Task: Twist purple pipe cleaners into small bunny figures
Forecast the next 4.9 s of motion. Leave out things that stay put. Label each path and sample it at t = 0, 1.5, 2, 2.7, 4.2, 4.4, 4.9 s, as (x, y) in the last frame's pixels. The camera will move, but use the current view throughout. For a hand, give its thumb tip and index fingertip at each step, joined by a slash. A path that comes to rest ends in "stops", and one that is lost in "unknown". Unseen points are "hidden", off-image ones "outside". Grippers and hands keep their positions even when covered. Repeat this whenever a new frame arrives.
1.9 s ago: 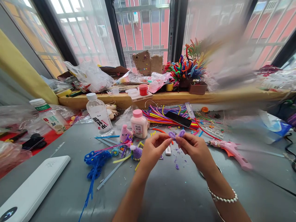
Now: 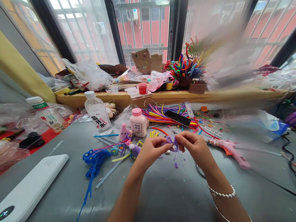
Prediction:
purple pipe cleaner bunny: (173, 142) (173, 136) (173, 135) (173, 135) (171, 135) (173, 134) (170, 136)
left hand: (174, 145)/(175, 148) (169, 140)/(173, 140) (170, 139)/(173, 140) (167, 137)/(170, 137) (167, 135)/(169, 138) stops
right hand: (175, 136)/(176, 144) (174, 133)/(174, 141) (175, 133)/(176, 142) (173, 134)/(173, 144) (172, 136)/(170, 140) (173, 135)/(172, 139) (171, 138)/(169, 141)

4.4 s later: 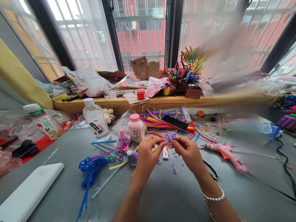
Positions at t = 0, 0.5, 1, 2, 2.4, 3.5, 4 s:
left hand: (167, 143)/(167, 142) (166, 142)/(166, 144) (165, 143)/(165, 146) (171, 142)/(167, 148) (168, 142)/(166, 147) (167, 145)/(169, 145) (169, 144)/(168, 143)

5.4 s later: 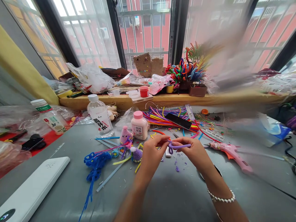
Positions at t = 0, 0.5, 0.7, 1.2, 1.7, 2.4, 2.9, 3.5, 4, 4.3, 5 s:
purple pipe cleaner bunny: (172, 147) (171, 147) (171, 147) (171, 147) (174, 147) (169, 145) (167, 147) (169, 148) (163, 144) (164, 138) (166, 139)
left hand: (169, 142)/(172, 138) (171, 142)/(172, 140) (171, 143)/(173, 141) (170, 142)/(174, 140) (172, 142)/(177, 141) (171, 142)/(169, 139) (174, 146)/(172, 143) (174, 146)/(168, 142) (167, 142)/(163, 138) (165, 137)/(161, 134) (171, 141)/(163, 137)
right hand: (172, 144)/(169, 144) (172, 144)/(171, 146) (173, 144)/(173, 146) (173, 144)/(173, 146) (173, 142)/(171, 140) (173, 145)/(172, 143) (175, 149)/(175, 149) (174, 151)/(178, 157) (173, 147)/(175, 155) (171, 145)/(170, 148) (173, 146)/(171, 146)

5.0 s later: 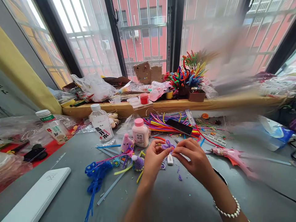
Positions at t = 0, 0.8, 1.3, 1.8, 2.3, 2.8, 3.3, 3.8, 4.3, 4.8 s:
purple pipe cleaner bunny: (168, 146) (171, 145) (175, 151) (169, 143) (174, 147) (174, 147) (173, 147) (177, 149) (180, 142) (176, 143)
left hand: (172, 148)/(165, 144) (177, 150)/(166, 141) (177, 155)/(169, 147) (171, 147)/(163, 141) (176, 151)/(175, 148) (175, 150)/(174, 148) (177, 151)/(175, 148) (175, 152)/(173, 152) (170, 145)/(170, 145) (173, 150)/(176, 151)
right hand: (174, 153)/(173, 154) (179, 146)/(180, 150) (178, 146)/(179, 153) (181, 156)/(182, 160) (178, 149)/(181, 151) (180, 145)/(180, 150) (176, 147)/(178, 149) (179, 147)/(179, 153) (184, 142)/(182, 147) (179, 144)/(178, 149)

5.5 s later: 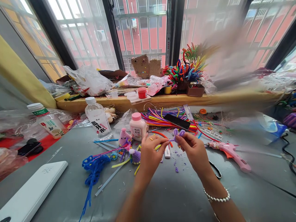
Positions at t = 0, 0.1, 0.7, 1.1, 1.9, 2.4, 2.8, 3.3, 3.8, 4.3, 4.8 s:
purple pipe cleaner bunny: (178, 135) (179, 135) (176, 141) (169, 143) (169, 138) (171, 141) (176, 151) (179, 156) (179, 151) (172, 144) (173, 145)
left hand: (168, 142)/(170, 142) (170, 142)/(170, 145) (160, 137)/(160, 137) (169, 142)/(168, 142) (168, 138)/(167, 138) (172, 141)/(173, 142) (179, 151)/(178, 154) (180, 156)/(180, 161) (181, 152)/(179, 156) (175, 144)/(175, 142) (177, 145)/(170, 140)
right hand: (176, 137)/(178, 143) (177, 136)/(178, 142) (174, 141)/(176, 149) (169, 146)/(170, 147) (174, 137)/(172, 139) (176, 136)/(176, 143) (174, 141)/(176, 149) (175, 145)/(179, 154) (174, 141)/(179, 151) (176, 139)/(176, 144) (177, 137)/(174, 143)

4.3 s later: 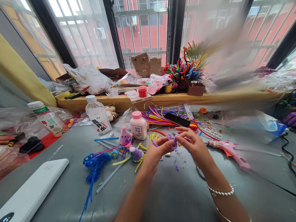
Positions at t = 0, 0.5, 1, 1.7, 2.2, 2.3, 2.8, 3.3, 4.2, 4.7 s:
purple pipe cleaner bunny: (173, 142) (173, 143) (167, 138) (172, 136) (173, 137) (173, 137) (173, 139) (175, 139) (168, 135) (170, 135)
left hand: (175, 142)/(175, 140) (177, 144)/(170, 139) (174, 140)/(164, 134) (171, 138)/(168, 136) (168, 137)/(168, 139) (168, 136)/(168, 139) (169, 139)/(170, 142) (171, 139)/(173, 146) (167, 136)/(167, 138) (170, 138)/(170, 140)
right hand: (176, 137)/(177, 142) (177, 135)/(175, 141) (175, 135)/(171, 140) (180, 133)/(178, 137) (174, 136)/(174, 140) (176, 135)/(175, 139) (174, 138)/(174, 140) (173, 140)/(173, 142) (169, 142)/(169, 140) (173, 138)/(172, 138)

